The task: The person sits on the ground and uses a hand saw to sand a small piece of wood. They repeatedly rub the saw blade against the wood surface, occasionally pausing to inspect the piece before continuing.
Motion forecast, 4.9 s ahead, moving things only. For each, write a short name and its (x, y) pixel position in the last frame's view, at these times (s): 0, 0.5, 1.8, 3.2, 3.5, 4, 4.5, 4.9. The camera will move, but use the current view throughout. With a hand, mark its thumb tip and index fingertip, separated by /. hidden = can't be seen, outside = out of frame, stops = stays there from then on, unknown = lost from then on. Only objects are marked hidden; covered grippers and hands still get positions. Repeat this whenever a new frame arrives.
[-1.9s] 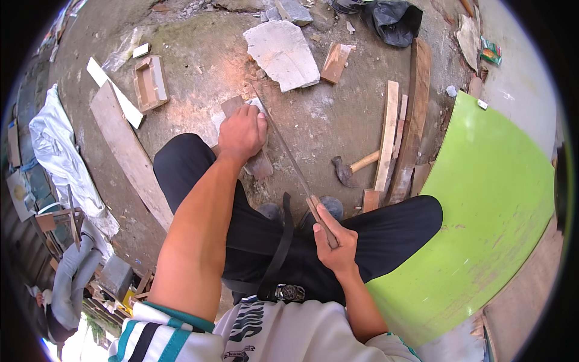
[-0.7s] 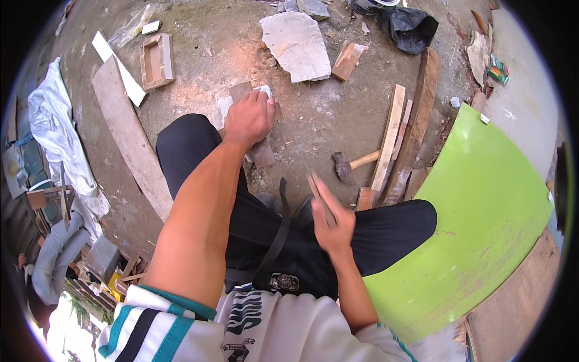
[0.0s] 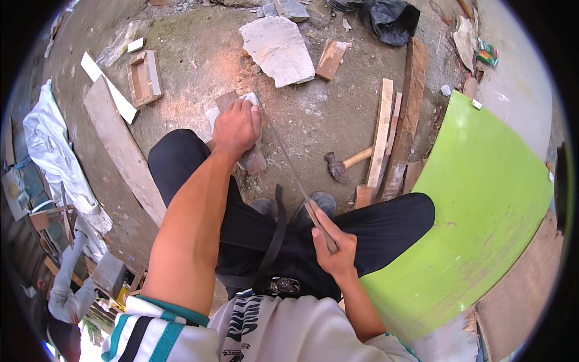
hand saw with wooden handle: (293, 169) (278, 120) (286, 143) (328, 114) (357, 137) (330, 157) (332, 163) (350, 147)
short square wooden beam: (232, 135) (237, 135) (236, 137) (237, 135) (231, 137) (184, 243) stops
left hand: (256, 108)/(248, 111) (263, 108)/(256, 111) (261, 110)/(253, 112) (267, 101)/(253, 96) (276, 103)/(258, 84) (314, 178)/(313, 162) (289, 182)/(300, 180) (279, 186)/(307, 181)
right hand: (315, 226)/(317, 206) (294, 162)/(298, 142) (312, 196)/(314, 176) (371, 173)/(358, 146) (386, 213)/(378, 182) (371, 228)/(363, 196) (371, 228)/(363, 200) (376, 230)/(357, 222)

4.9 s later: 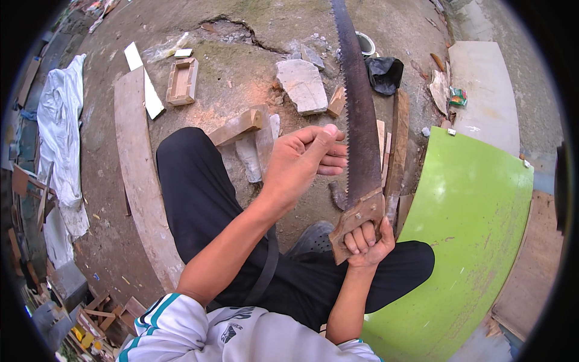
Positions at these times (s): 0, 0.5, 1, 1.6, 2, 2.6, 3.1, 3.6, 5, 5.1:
hand saw with wooden handle: (362, 138) (355, 142) (350, 164) (341, 170) (327, 164) (298, 155) (295, 146) (289, 130) (305, 160) (306, 161)
short square wooden beam: (233, 129) (233, 129) (234, 130) (251, 133) (240, 141) (240, 140) (245, 143) (252, 147) stops
left hand: (328, 122)/(341, 138) (329, 124)/(330, 139) (244, 137)/(239, 109) (267, 143)/(260, 119) (280, 142)/(269, 124) (273, 118)/(262, 129) (268, 120)/(257, 129) (264, 126)/(258, 133) stops
right hand: (389, 217)/(374, 205) (386, 219)/(374, 192) (371, 212)/(365, 193) (355, 209)/(355, 192) (343, 203)/(343, 186) (306, 196)/(312, 177) (305, 188)/(308, 171) (303, 173)/(305, 158) (327, 200)/(327, 181) (326, 198)/(326, 179)

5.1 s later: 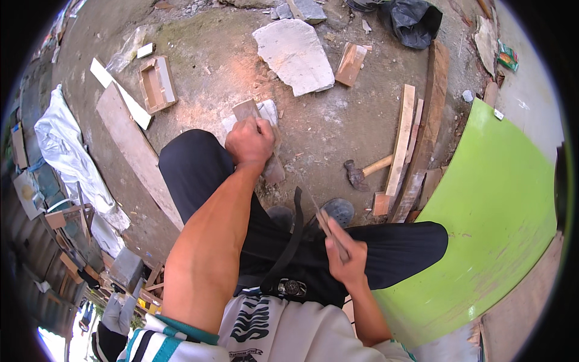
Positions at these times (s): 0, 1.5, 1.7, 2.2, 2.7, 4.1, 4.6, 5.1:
hand saw with wooden handle: (303, 183) (300, 177) (281, 138) (284, 138) (298, 176) (296, 172) (281, 128) (282, 130)
right hand: (323, 228)/(324, 207) (321, 232)/(325, 208) (308, 201)/(309, 179) (308, 197)/(310, 173) (321, 232)/(324, 209) (314, 218)/(316, 197) (308, 190)/(310, 170) (305, 182)/(307, 159)

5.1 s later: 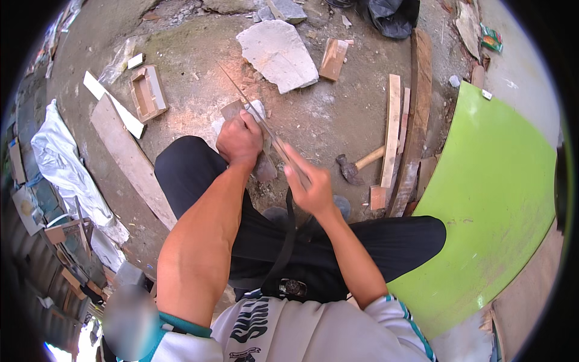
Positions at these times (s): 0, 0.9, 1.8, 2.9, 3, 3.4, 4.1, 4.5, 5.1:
hand saw with wooden handle: (265, 127) (272, 112) (301, 165) (288, 160) (271, 134) (271, 133) (289, 169) (290, 169) (276, 135)
right hand: (293, 176)/(293, 154) (308, 160)/(309, 138) (326, 220)/(328, 200) (310, 206)/(309, 181) (296, 188)/(293, 164) (293, 186)/(291, 159) (306, 215)/(304, 186) (313, 209)/(311, 187) (309, 188)/(309, 168)

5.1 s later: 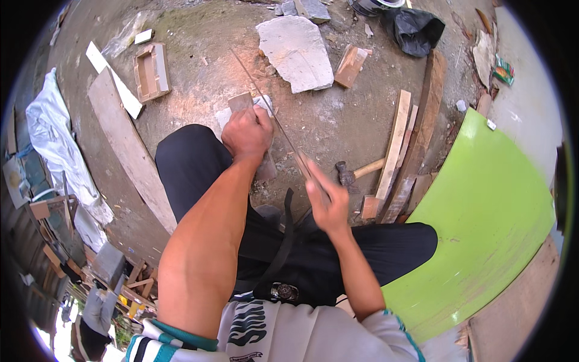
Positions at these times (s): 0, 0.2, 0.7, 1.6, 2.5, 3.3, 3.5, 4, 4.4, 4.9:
hand saw with wooden handle: (285, 135) (299, 173) (275, 116) (281, 134) (301, 182) (298, 178) (287, 136) (285, 128) (280, 127) (291, 156)
right hand: (312, 193)/(314, 173) (317, 214)/(319, 192) (308, 184)/(310, 164) (303, 197)/(305, 175) (318, 229)/(322, 206) (317, 224)/(320, 200) (309, 191)/(311, 168) (300, 175)/(304, 151) (305, 179)/(309, 157) (311, 208)/(314, 186)

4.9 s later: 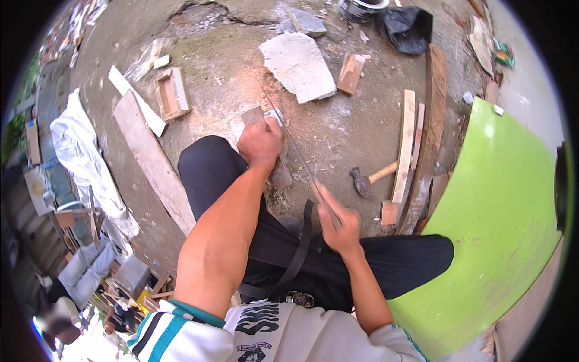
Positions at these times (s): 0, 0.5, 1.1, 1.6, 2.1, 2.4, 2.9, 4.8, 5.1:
hand saw with wooden handle: (303, 161) (313, 181) (295, 130) (328, 165) (345, 158) (343, 164) (334, 154) (306, 163) (303, 157)
short square wooden beam: (259, 151) (256, 151) (262, 147) (260, 147) (252, 127) (254, 135) (257, 131) (254, 148) (252, 147)
left hand: (268, 119)/(266, 128) (265, 118)/(262, 128) (270, 116)/(266, 126) (276, 116)/(268, 126) (264, 99)/(257, 110) (285, 115)/(271, 116) (280, 102)/(272, 110) (261, 112)/(256, 123) (261, 111)/(255, 122)
right hand: (324, 210)/(327, 189) (332, 224)/(332, 204) (320, 182)/(320, 161) (347, 210)/(351, 192) (343, 197)/(352, 176) (342, 201)/(351, 177) (331, 197)/(338, 173) (326, 205)/(327, 191) (325, 196)/(325, 183)

